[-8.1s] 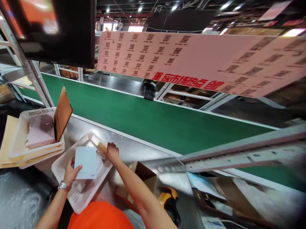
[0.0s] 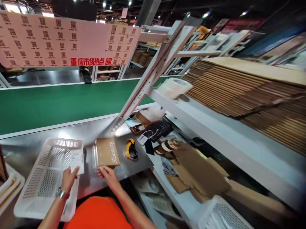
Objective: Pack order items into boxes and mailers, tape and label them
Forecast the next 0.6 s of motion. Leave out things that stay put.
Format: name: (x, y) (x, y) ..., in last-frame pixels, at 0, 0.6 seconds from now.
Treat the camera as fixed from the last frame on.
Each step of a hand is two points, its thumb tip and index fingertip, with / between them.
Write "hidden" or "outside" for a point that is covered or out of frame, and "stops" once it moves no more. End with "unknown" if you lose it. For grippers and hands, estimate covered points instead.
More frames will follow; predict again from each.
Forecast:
white shipping label: (77, 162) (108, 160)
left hand: (80, 165)/(79, 170) (112, 164)/(109, 167)
right hand: (101, 166)/(97, 170) (116, 173)/(112, 175)

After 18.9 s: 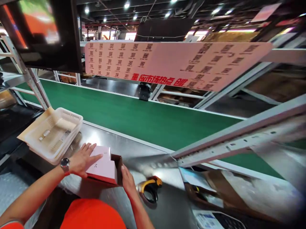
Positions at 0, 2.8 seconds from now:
pale pink product box: (101, 163) (92, 164)
larger brown cardboard box: (105, 173) (100, 167)
small white bottle: (44, 135) (110, 168)
left hand: (89, 179)/(101, 154) (113, 173)/(112, 159)

